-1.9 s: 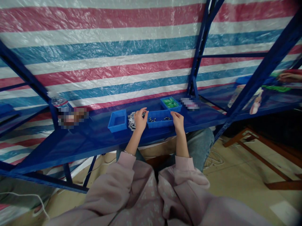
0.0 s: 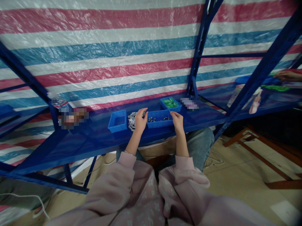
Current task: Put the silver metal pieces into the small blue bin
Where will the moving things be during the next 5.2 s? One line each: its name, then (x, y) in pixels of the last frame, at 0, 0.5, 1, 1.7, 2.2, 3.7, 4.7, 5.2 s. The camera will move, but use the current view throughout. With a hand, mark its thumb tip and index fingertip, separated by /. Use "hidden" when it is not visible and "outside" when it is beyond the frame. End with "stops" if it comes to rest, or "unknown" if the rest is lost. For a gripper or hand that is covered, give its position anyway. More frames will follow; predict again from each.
left hand: (146, 112)/(148, 109) (141, 118)/(142, 116) (143, 118)/(144, 118) (145, 111)/(146, 110) (144, 112)/(145, 108) (146, 119)/(147, 120) (147, 112)/(148, 110) (144, 118)/(144, 115)

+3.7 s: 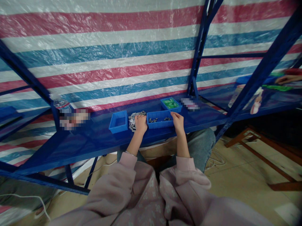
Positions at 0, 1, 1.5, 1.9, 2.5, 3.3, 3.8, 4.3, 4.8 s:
small silver metal piece: hidden hidden hidden hidden hidden (145, 113) (151, 110) hidden hidden
left hand: (146, 120)/(148, 121) (148, 113)/(148, 111) (144, 118)/(145, 116) (144, 118)/(142, 117) (144, 114)/(145, 115) (143, 116)/(145, 113) (150, 110)/(145, 104) (144, 116)/(145, 115) (145, 115)/(146, 116)

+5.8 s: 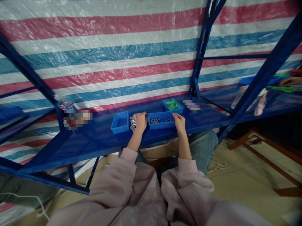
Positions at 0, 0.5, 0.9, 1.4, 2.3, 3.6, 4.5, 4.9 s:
small silver metal piece: hidden hidden hidden hidden hidden hidden (150, 106) (158, 109)
left hand: (146, 117)/(147, 115) (147, 111)/(147, 110) (146, 114)/(146, 112) (144, 116)/(145, 117) (146, 115)/(148, 114) (150, 114)/(149, 112) (148, 109)/(151, 106) (157, 111)/(158, 107)

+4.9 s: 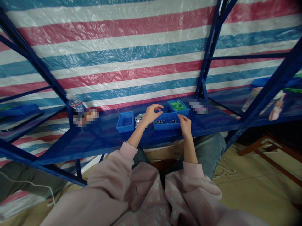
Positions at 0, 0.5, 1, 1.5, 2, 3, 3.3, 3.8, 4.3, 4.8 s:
left hand: (162, 111)/(163, 107) (150, 120)/(149, 121) (149, 122)/(149, 121) (151, 122)/(151, 122) (151, 120)/(151, 117) (146, 117)/(147, 115) (151, 123)/(149, 122) (149, 123)/(150, 122) (150, 123)/(150, 122) (150, 119)/(150, 114)

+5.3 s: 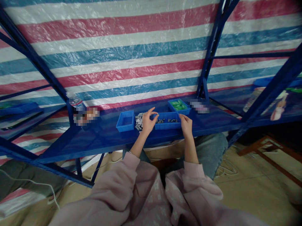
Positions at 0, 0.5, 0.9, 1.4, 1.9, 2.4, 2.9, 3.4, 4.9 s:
small silver metal piece: (158, 114) (166, 116) hidden hidden hidden hidden hidden hidden hidden
small silver metal piece: hidden hidden hidden (150, 115) (164, 111) (167, 119) hidden hidden hidden
left hand: (158, 115)/(155, 108) (167, 118)/(168, 114) (150, 112)/(150, 112) (149, 115)/(149, 116) (164, 111)/(162, 112) (167, 119)/(167, 120) (152, 107)/(153, 106) (147, 112)/(148, 112) (169, 113)/(169, 114)

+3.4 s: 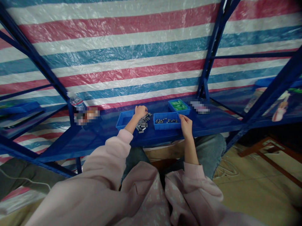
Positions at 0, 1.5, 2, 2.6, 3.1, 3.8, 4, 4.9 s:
left hand: (147, 113)/(148, 112) (169, 113)/(169, 114) (169, 117)/(169, 116) (150, 110)/(148, 112) (151, 112)/(148, 113) (171, 116)/(170, 116) (167, 121)/(167, 120) (151, 115)/(150, 115)

